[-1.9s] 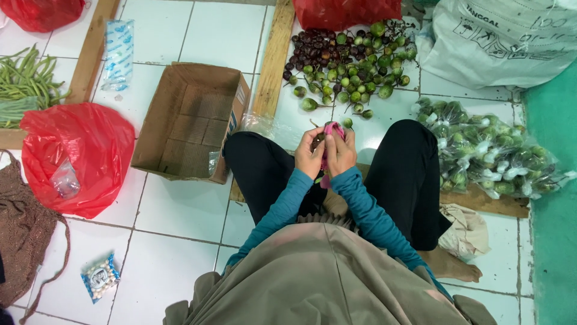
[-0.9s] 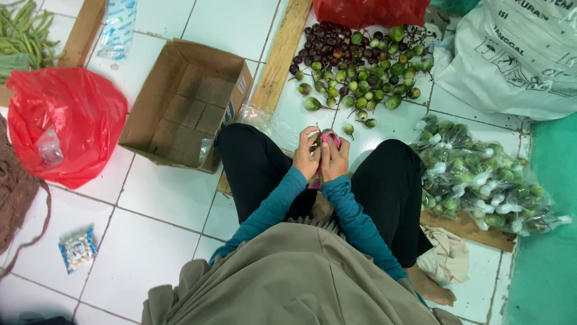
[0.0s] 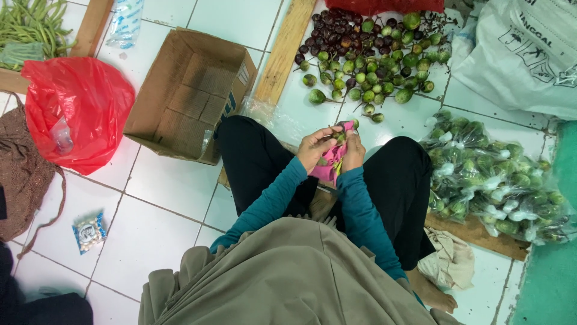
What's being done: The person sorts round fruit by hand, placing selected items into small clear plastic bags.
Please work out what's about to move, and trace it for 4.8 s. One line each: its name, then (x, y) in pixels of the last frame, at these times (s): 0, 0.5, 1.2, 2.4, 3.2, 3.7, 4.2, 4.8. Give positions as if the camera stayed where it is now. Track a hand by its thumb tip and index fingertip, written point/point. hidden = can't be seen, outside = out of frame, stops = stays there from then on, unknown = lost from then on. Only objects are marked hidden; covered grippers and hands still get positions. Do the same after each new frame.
pink and yellow cloth: (332, 160) (338, 143) (333, 157) (334, 152) (329, 159) (330, 165) (336, 165) (324, 150)
round green fruit with long stem: (339, 137) (338, 129) (339, 137) (333, 135) (327, 136) (328, 148) (331, 150) hidden
left hand: (339, 140)/(341, 128) (337, 132)/(340, 117) (344, 143)/(343, 128) (340, 141)/(337, 126) (329, 140)/(328, 128) (327, 141)/(328, 131) (329, 139)/(334, 138) (319, 136)/(322, 136)
right hand: (349, 134)/(339, 138) (341, 138)/(339, 131) (351, 134)/(341, 138) (345, 138)/(339, 144) (341, 136)/(335, 151) (335, 139)/(334, 145) (341, 135)/(342, 139) (323, 144)/(325, 140)

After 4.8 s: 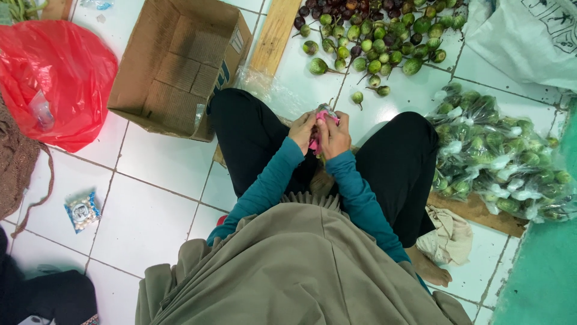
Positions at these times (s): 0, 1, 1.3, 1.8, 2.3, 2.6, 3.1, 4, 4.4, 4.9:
pink and yellow cloth: (322, 126) (322, 125) (332, 141) (332, 150) (338, 158) (343, 157) (351, 154) (350, 152) (342, 164) (340, 158)
round green fruit with long stem: hidden hidden (332, 123) (328, 121) (333, 143) (332, 143) (350, 131) (350, 124) (343, 129) (350, 125)
small clear plastic bag: hidden hidden hidden hidden hidden hidden (286, 110) (304, 122) (320, 123) (320, 138)
left hand: (317, 112)/(320, 111) (315, 112)/(320, 119) (325, 115)/(328, 116) (320, 118)/(321, 114) (330, 138)/(328, 128) (328, 134)/(327, 122) (307, 130)/(308, 125) (294, 109)/(287, 98) (302, 122)/(302, 105) (302, 127)/(305, 103)
right hand: (321, 121)/(323, 116) (319, 127)/(321, 129) (346, 116)/(341, 121) (346, 116)/(337, 126) (336, 121)/(333, 124) (338, 132)/(344, 133) (357, 120)/(360, 123) (360, 119)/(361, 121) (359, 131)/(359, 126) (358, 129)/(358, 130)

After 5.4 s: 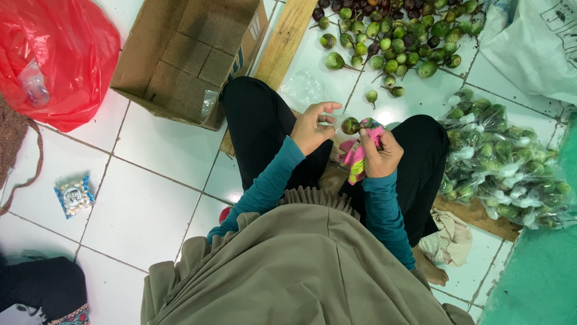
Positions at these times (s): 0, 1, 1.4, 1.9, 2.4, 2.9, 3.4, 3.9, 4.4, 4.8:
pink and yellow cloth: (360, 152) (351, 160) (355, 156) (385, 161) (396, 161) (331, 149) (402, 155) (406, 145) (402, 147) (360, 135)
round green fruit with long stem: (350, 125) (332, 143) hidden hidden hidden (335, 111) (335, 111) (335, 111) hidden hidden
small round green fruit: (371, 96) (371, 96) (371, 96) (371, 96) (371, 96) (371, 96) (371, 96) (376, 100) (380, 104) (356, 116)
small clear plastic bag: (334, 137) (330, 139) (349, 132) (386, 125) (396, 127) (304, 132) (301, 142) stops
crinkled clear plastic bag: (303, 88) (303, 88) (303, 88) (303, 88) (327, 112) (275, 91) (283, 42) stops
left hand: (332, 126)/(338, 104) (328, 121)/(338, 108) (340, 124)/(348, 110) (355, 98)/(362, 88) (325, 127)/(330, 123) (273, 96)/(279, 98) (322, 80)/(329, 81) (357, 107)/(371, 100) (385, 109)/(383, 98) (360, 120)/(360, 108)
right hand: (364, 131)/(366, 134) (342, 146)/(351, 155) (357, 133)/(362, 146) (400, 134)/(402, 133) (425, 132)/(427, 130) (324, 133)/(325, 134) (453, 133)/(437, 134) (450, 120)/(437, 117) (446, 115)/(426, 111) (357, 132)/(356, 128)

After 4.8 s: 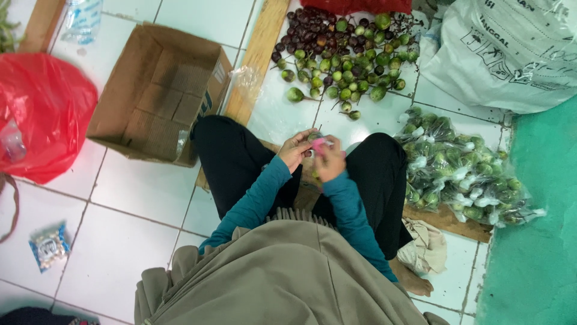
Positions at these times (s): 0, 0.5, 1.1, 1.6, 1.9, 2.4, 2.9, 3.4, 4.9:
pink and yellow cloth: (318, 153) (307, 164) (307, 159) (308, 161) (309, 162) (297, 156) (300, 156) (301, 153) (305, 160)
small round green fruit: (313, 137) (298, 138) (295, 135) (294, 134) (292, 133) (289, 128) (295, 128) (297, 127) (303, 131)
left hand: (315, 140)/(315, 129) (299, 141)/(298, 132) (295, 139)/(295, 126) (291, 139)/(291, 126) (290, 138)/(289, 124) (288, 132)/(288, 120) (297, 133)/(296, 119) (297, 131)/(296, 118) (304, 139)/(302, 121)
right hand: (315, 152)/(314, 148) (306, 156)/(303, 152) (305, 155)/(303, 149) (301, 160)/(300, 152) (299, 162)/(297, 153) (296, 156)/(293, 147) (305, 148)/(303, 134) (308, 143)/(303, 131) (309, 157)/(309, 145)

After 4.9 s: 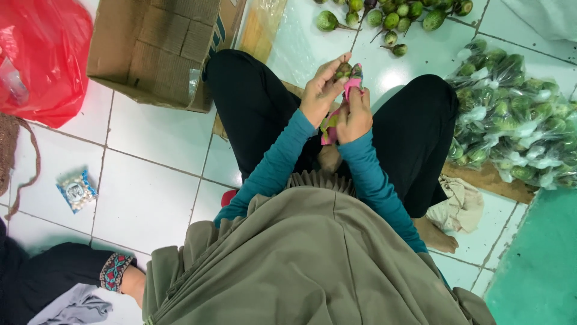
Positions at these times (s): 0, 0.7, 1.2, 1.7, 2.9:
small round green fruit: (343, 70) (346, 80) (343, 81) hidden (343, 80)
left hand: (345, 80)/(344, 56) (346, 87)/(350, 63) (344, 86)/(347, 64) (340, 75)/(345, 84) (347, 85)/(345, 64)
right hand: (348, 102)/(348, 88) (354, 106)/(353, 88) (355, 102)/(351, 95) (351, 103)/(346, 103) (351, 99)/(352, 87)

